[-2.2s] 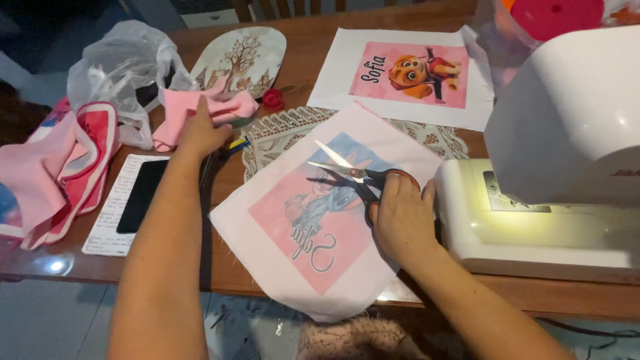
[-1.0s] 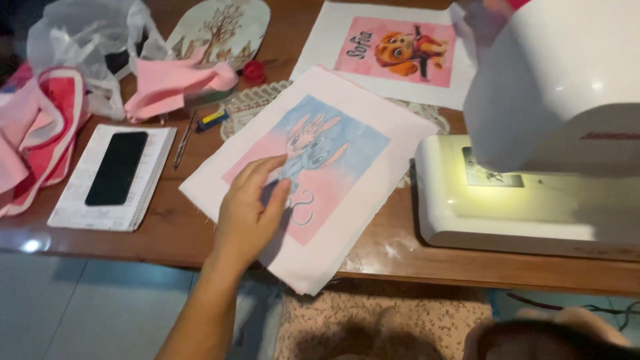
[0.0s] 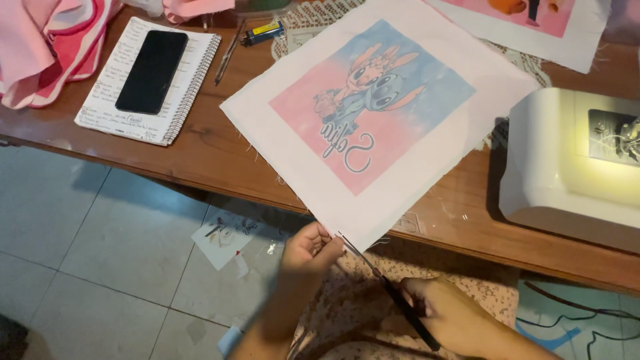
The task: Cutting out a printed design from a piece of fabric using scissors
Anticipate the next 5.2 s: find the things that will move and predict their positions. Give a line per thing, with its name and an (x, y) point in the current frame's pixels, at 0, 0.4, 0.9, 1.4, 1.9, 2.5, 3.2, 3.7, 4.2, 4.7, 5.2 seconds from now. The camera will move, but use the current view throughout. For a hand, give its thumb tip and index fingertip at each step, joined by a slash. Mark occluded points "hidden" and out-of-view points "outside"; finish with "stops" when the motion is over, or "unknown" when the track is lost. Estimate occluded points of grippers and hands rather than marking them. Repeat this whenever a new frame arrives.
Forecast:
black-handled scissors: (384, 280) (383, 281) (389, 287) (390, 284) (384, 282) (381, 279) (379, 280) (375, 276) (369, 273) stops
white fabric with Stitch print: (369, 105) (370, 107) (373, 109) (378, 110) (381, 114) (379, 121) (380, 127) (380, 131) (379, 136) (382, 140) (381, 141)
left hand: (343, 242)/(341, 247) (344, 245)/(341, 249) (346, 246)/(342, 254) (352, 251)/(344, 262) (356, 256)/(349, 271) (362, 269)/(361, 276) (344, 258)/(343, 262) (348, 259)/(348, 268) (351, 267)/(350, 274) (358, 274)/(353, 286) (357, 274)/(359, 278)
right hand: (391, 314)/(418, 314) (383, 321)/(416, 320) (393, 323)/(431, 330) (399, 318)/(427, 327) (393, 320)/(418, 320) (394, 316)/(415, 316) (381, 319)/(394, 307) (376, 322)/(395, 308) (369, 324)/(386, 299) (366, 324)/(403, 304) (371, 314)/(412, 306)

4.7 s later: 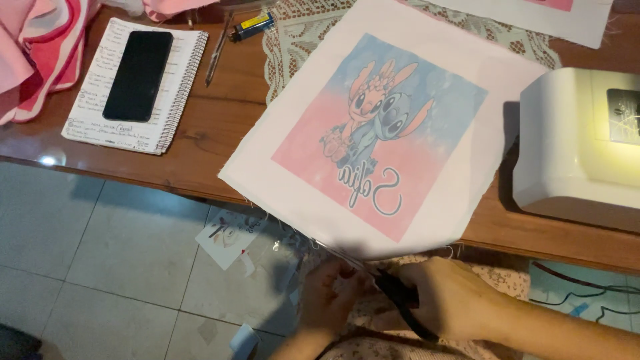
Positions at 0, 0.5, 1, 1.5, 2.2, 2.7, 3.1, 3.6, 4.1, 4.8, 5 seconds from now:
black-handled scissors: (372, 272) (372, 272) (367, 268) (361, 266) (364, 267) (358, 264) (350, 262) (347, 260) (341, 260) (323, 256) (321, 255)
white fabric with Stitch print: (380, 134) (380, 135) (382, 139) (385, 143) (384, 146) (387, 147) (388, 148) (393, 148) (394, 153) stops
left hand: (363, 273)/(359, 285) (363, 274)/(365, 276) (367, 277)/(367, 276) (365, 284)/(359, 294) (323, 251)/(326, 253) (330, 256)/(332, 256) (333, 259)/(332, 262) (338, 262)/(329, 275) (335, 264)/(333, 274) (336, 274)/(331, 277) (338, 274)/(330, 280)
right hand: (375, 325)/(412, 302) (379, 314)/(420, 303) (372, 311)/(405, 298) (370, 314)/(408, 293) (375, 311)/(411, 295) (370, 307)/(399, 288) (382, 292)/(392, 282) (360, 310)/(395, 286) (354, 305)/(392, 286) (328, 310)/(370, 282) (326, 303)/(365, 279)

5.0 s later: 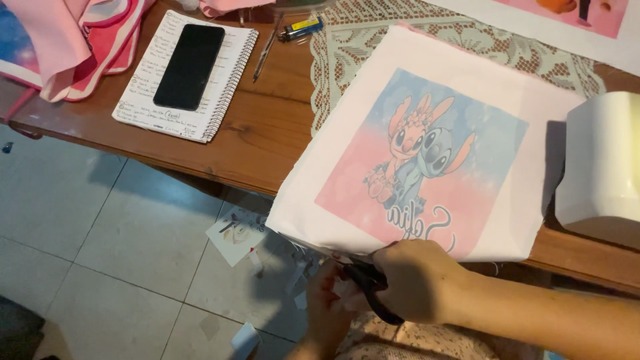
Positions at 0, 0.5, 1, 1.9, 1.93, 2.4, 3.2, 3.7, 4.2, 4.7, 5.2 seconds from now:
black-handled scissors: (344, 260) (334, 255) (327, 253) (318, 247) (318, 247) (318, 244) (414, 91) (357, 69) (482, 337) (443, 306) (435, 303)
white fabric with Stitch print: (422, 169) (422, 169) (423, 171) (423, 171) (424, 170) (424, 169) (418, 171) (407, 143) (412, 131) stops
left hand: (357, 280)/(349, 286) (353, 282)/(360, 270) (349, 275)/(355, 274) (368, 279)/(361, 293) (367, 279)/(362, 292) (368, 279)/(365, 283) (306, 228)/(306, 222) (411, 258)/(414, 248) (401, 269)/(399, 272) (408, 272)/(401, 275) (408, 274)/(406, 268)
right hand: (348, 308)/(386, 288) (348, 292)/(379, 281) (353, 287)/(375, 276) (354, 275)/(363, 267) (352, 276)/(363, 270) (353, 264)/(355, 262) (423, 127)/(454, 116) (375, 104)/(384, 73) outside/(495, 342) (452, 337)/(483, 346) (444, 337)/(476, 345)

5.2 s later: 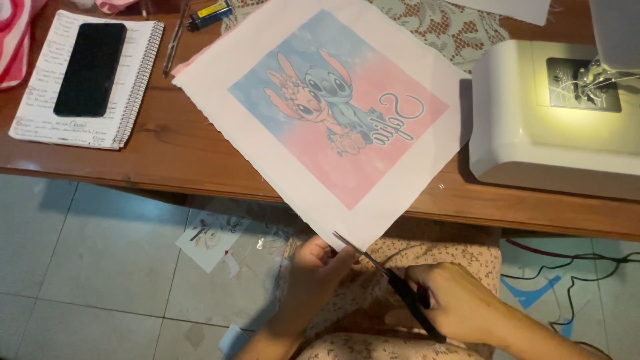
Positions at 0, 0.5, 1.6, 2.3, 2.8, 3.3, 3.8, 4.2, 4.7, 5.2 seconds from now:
white fabric with Stitch print: (338, 107) (340, 108) (345, 120) (347, 125) (349, 130) (350, 136) (351, 140) (355, 141) (358, 147) (359, 153)
left hand: (353, 249)/(354, 243) (355, 250)/(351, 259) (367, 265)/(366, 269) (353, 252)/(358, 260) (356, 261)/(352, 268) (361, 269)/(369, 273) (348, 252)/(349, 263) (351, 254)/(353, 264) (355, 264)/(360, 268) (346, 257)/(351, 262)
right hand: (397, 303)/(426, 304) (403, 302)/(439, 311) (398, 305)/(435, 308) (399, 307)/(436, 309) (398, 297)/(431, 306) (397, 299)/(426, 302) (406, 303)/(421, 298) (396, 294)/(427, 302) (400, 300)/(420, 299) (408, 301)/(422, 300)

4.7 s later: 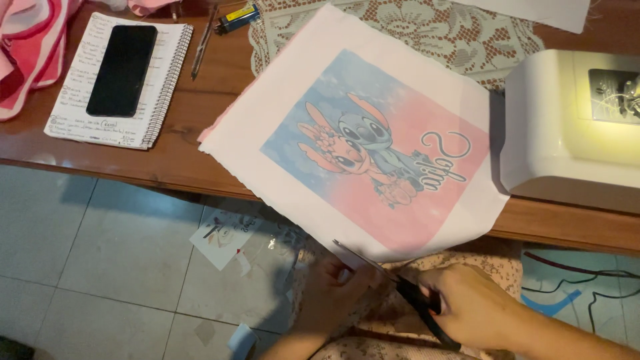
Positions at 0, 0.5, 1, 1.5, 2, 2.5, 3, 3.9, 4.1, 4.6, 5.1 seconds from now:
black-handled scissors: (393, 277) (393, 278) (389, 275) (382, 271) (377, 272) (373, 269) (371, 268) (368, 268) (371, 272) (362, 267) (357, 265)
white fabric with Stitch print: (375, 152) (376, 159) (377, 162) (378, 164) (379, 167) (382, 169) (383, 171) (388, 173) (389, 175) (390, 176) (393, 179)
left hand: (369, 270)/(374, 274) (360, 263)/(365, 268) (354, 258)/(357, 265) (358, 262)/(361, 272) (362, 267)/(363, 276) (341, 254)/(342, 271) (344, 259)/(349, 255) (349, 263)/(349, 264) (327, 255)/(332, 256) (327, 256)/(332, 260) (330, 258)/(335, 263)
right hand: (413, 308)/(435, 309) (422, 310)/(436, 310) (417, 299)/(433, 304) (401, 295)/(430, 299) (406, 294)/(422, 296) (378, 321)/(417, 297) (389, 301)/(414, 294) (382, 304)/(410, 292) (398, 298)/(417, 296) (370, 312)/(408, 294) (364, 308)/(401, 293)

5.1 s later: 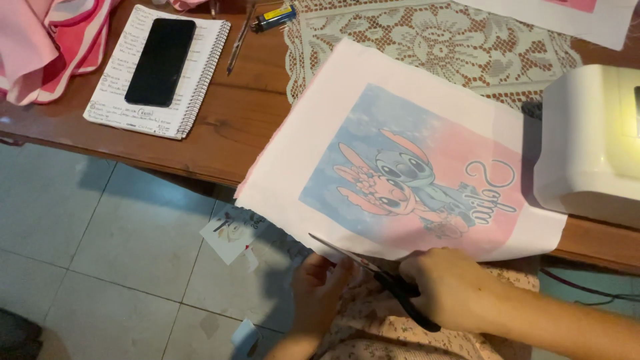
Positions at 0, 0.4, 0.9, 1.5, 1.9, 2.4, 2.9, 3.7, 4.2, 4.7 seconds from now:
black-handled scissors: (374, 268) (366, 266) (370, 269) (364, 264) (358, 261) (359, 260) (351, 258) (330, 251) (320, 250) (322, 251)
white fabric with Stitch print: (415, 185) (419, 186) (420, 188) (421, 191) (422, 191) (424, 193) (424, 193) (423, 197) (425, 200) (423, 202)
left hand: (347, 259)/(351, 265) (354, 263)/(355, 266) (324, 249)/(332, 254) (332, 253)/(338, 253) (333, 254)/(337, 255) (309, 248)/(319, 246) (308, 243)/(320, 257) (308, 245)/(318, 247) (307, 248)/(314, 240) (271, 234)/(277, 214)
right hand: (380, 312)/(418, 300) (385, 301)/(408, 293) (379, 315)/(411, 297) (382, 293)/(412, 289) (373, 299)/(404, 286) (366, 300)/(402, 285) (360, 301)/(388, 281) (351, 278)/(364, 277) (342, 280)/(362, 273) (342, 275)/(355, 276)

